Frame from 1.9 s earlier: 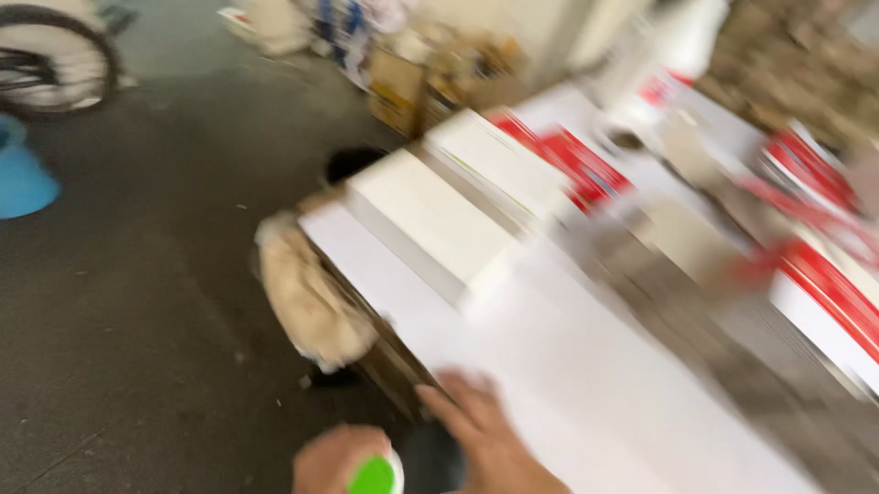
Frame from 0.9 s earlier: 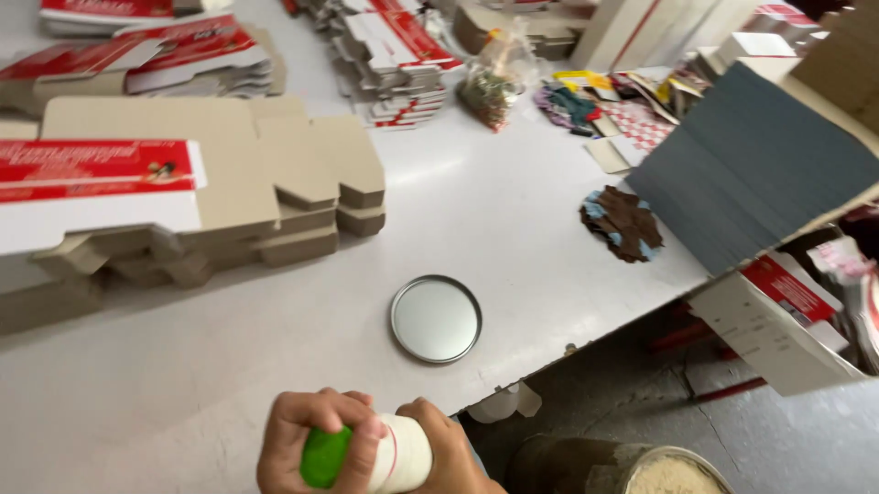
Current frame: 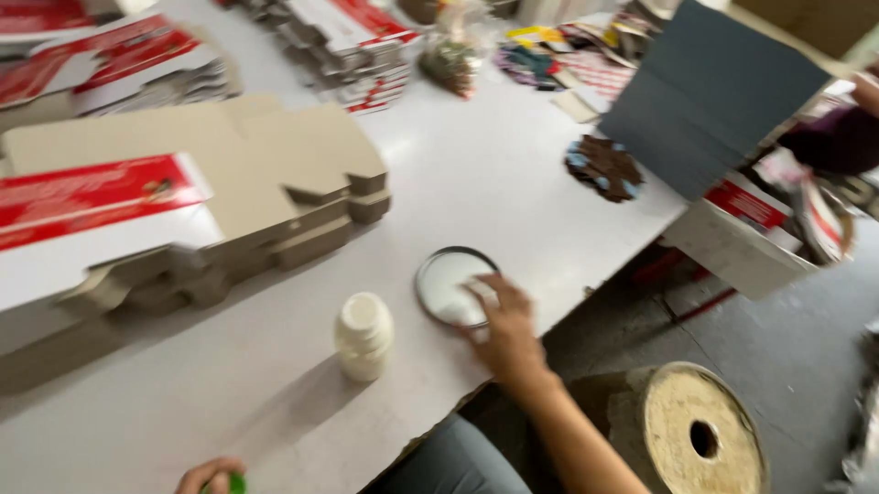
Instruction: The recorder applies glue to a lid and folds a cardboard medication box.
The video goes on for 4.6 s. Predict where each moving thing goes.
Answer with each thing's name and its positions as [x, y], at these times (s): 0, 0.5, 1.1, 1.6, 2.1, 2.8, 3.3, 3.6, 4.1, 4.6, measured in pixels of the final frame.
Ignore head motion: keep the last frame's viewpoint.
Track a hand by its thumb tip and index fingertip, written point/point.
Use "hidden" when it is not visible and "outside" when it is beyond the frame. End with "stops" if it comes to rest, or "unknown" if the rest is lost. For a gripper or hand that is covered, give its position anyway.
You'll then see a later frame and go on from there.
white plastic glue bottle: [364, 338] [364, 338] [349, 351] [536, 406] [528, 265] [652, 264] [538, 283] [592, 264] [622, 260] [601, 271]
green bottle cap: [292, 468] [250, 476] [246, 460] stops
round gold and silver metal lid: [457, 287] [479, 287] stops
right hand: [452, 326]/[456, 296] [526, 317]/[519, 314] [535, 308]/[539, 311] [573, 355]/[519, 348] [487, 292]/[520, 244] [541, 305]/[588, 249] [503, 297]/[528, 255] [531, 275]/[574, 230] [515, 291]/[582, 254] [520, 287]/[605, 249]

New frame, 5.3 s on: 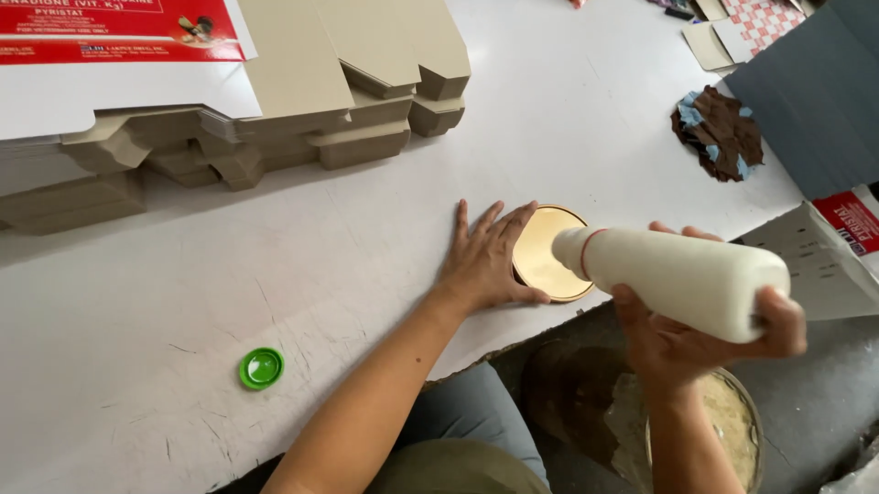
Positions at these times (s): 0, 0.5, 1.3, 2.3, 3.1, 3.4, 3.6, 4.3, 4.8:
white plastic glue bottle: [673, 279] [658, 270] [600, 239] [608, 241] [610, 295] [605, 304] [853, 228] [764, 259] [628, 236]
right hand: [613, 282]/[727, 292] [580, 293]/[665, 264] [574, 284]/[646, 242] [599, 262]/[683, 221] [655, 258]/[564, 247] [652, 307]/[580, 281] [622, 331]/[606, 291] [684, 257]/[844, 275] [604, 255]/[713, 224]

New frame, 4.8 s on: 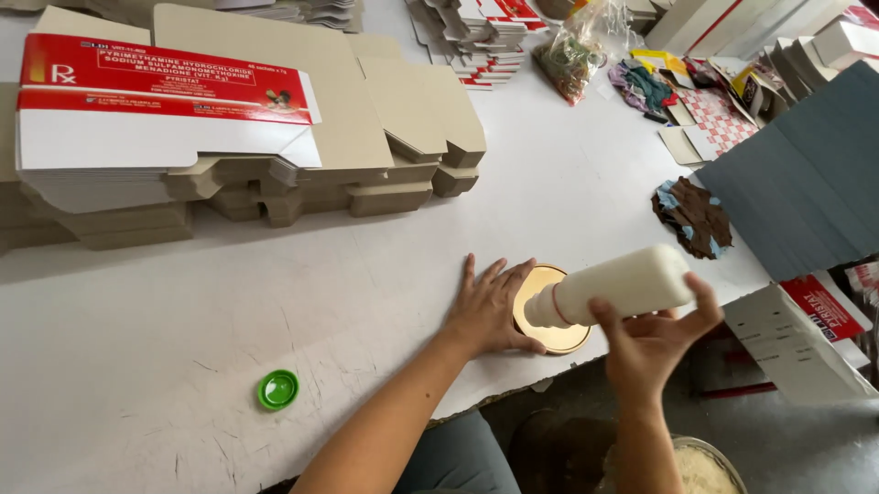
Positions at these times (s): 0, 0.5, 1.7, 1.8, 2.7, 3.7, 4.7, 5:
white plastic glue bottle: [614, 288] [667, 300] [646, 324] [640, 323] [603, 295] [594, 294] [630, 290] [591, 305]
right hand: [594, 304]/[684, 279] [720, 287]/[657, 260] [712, 295]/[643, 252] [714, 294]/[648, 246] [568, 304]/[654, 283] [568, 308]/[658, 292] [595, 308]/[692, 285] [583, 315]/[664, 299]

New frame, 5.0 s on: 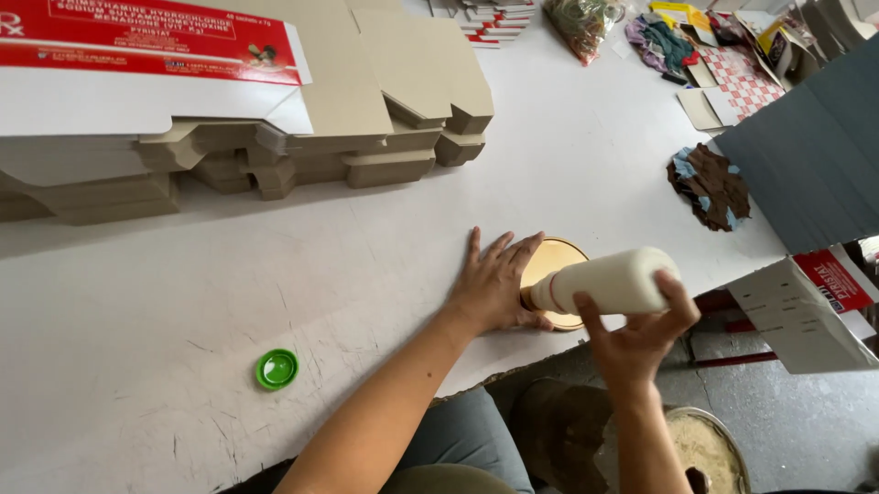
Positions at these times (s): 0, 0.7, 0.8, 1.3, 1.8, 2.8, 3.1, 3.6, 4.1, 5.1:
white plastic glue bottle: [604, 283] [607, 281] [619, 283] [624, 288] [642, 317] [628, 348] [632, 350] [617, 366] [591, 377] [575, 386]
left hand: [551, 340]/[539, 232] [548, 338]/[536, 231] [548, 339]/[536, 231] [552, 338]/[539, 232] [554, 338]/[542, 232] [553, 339]/[540, 231] [553, 337]/[539, 230] [553, 334]/[538, 230] [551, 336]/[536, 232] [265, 405]/[227, 336]
right hand: [595, 293]/[687, 279] [596, 298]/[682, 276] [598, 294]/[683, 280] [615, 295]/[702, 288] [651, 326]/[739, 312] [679, 365]/[677, 358] [673, 365]/[682, 354] [667, 377]/[643, 379] [623, 393]/[574, 390] [608, 392]/[541, 385]

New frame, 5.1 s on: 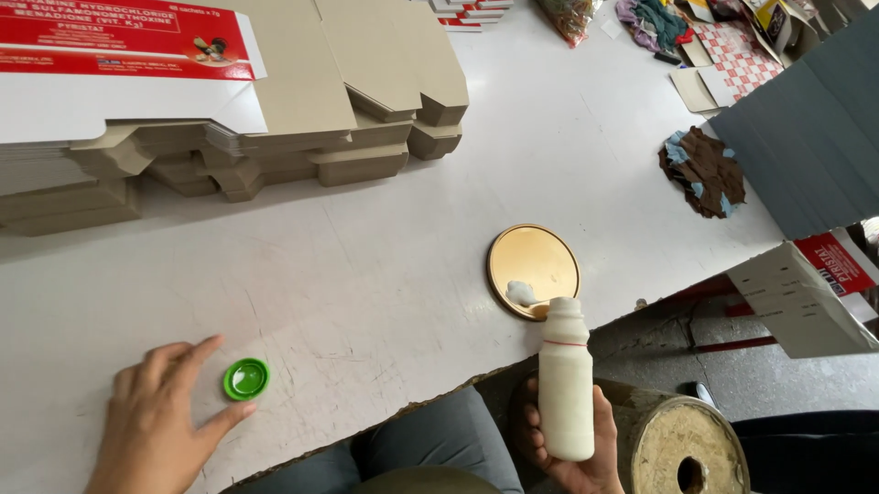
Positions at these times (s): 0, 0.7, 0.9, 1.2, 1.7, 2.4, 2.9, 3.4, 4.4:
white plastic glue bottle: [566, 381] [527, 407] [505, 417] [504, 431] [609, 273] [576, 180] stops
green bottle cap: [246, 379] [444, 335] [444, 350] [475, 396] [650, 231] [631, 136] stops
brown and light blue rag: [702, 172] [702, 172] [702, 172] [702, 172] [702, 172] [690, 175] [701, 195] [620, 247] [634, 231]
flat red and white medication carton: [200, 38] [200, 38] [200, 38] [200, 38] [200, 38] [200, 38] [200, 38] [200, 38] [255, 137]
left hand: [251, 411]/[209, 343] [449, 352]/[451, 299] [452, 367]/[463, 310] [458, 408]/[487, 342] [515, 442]/[503, 310] [415, 403]/[414, 359] unknown
right hand: [599, 387]/[532, 381] [558, 428]/[509, 367] [520, 446]/[495, 380] [522, 450]/[482, 382] [565, 302]/[611, 259] [652, 202]/[673, 186] [765, 180]/[763, 186] [606, 270]/[613, 256] [365, 229]/[328, 209]

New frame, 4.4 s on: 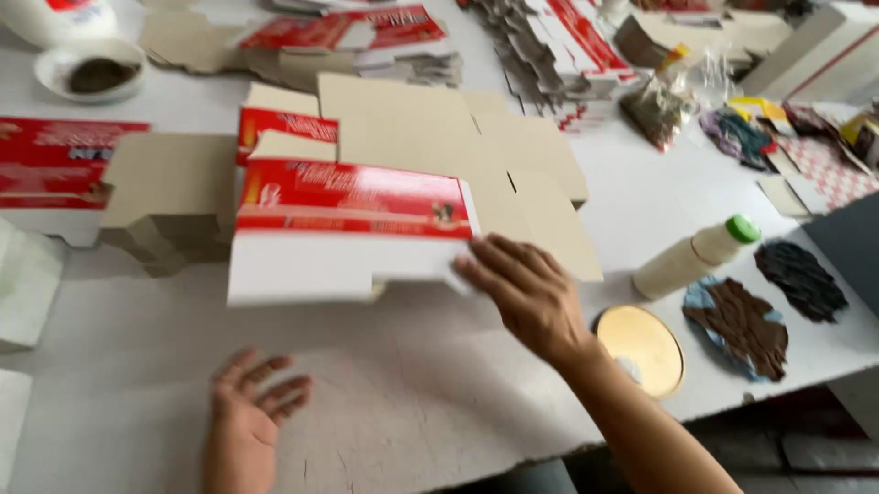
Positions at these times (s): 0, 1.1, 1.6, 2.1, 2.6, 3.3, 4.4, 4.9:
flat red and white medication carton: [423, 199] [411, 361] [414, 361] [409, 374] [401, 374] [400, 371] [400, 379] [400, 382]
left hand: [242, 370]/[258, 349] [342, 368]/[320, 342] [360, 379]/[328, 339] [425, 359]/[420, 336] [424, 359]/[413, 343] [431, 356]/[416, 345] [429, 361]/[423, 346] [430, 359]/[423, 347]
right hand: [485, 277]/[463, 257] [452, 417]/[441, 342] [455, 421]/[442, 348] [541, 387]/[560, 344] [622, 389]/[635, 360] [605, 390]/[622, 376] [478, 399]/[451, 377] [487, 427]/[455, 405]

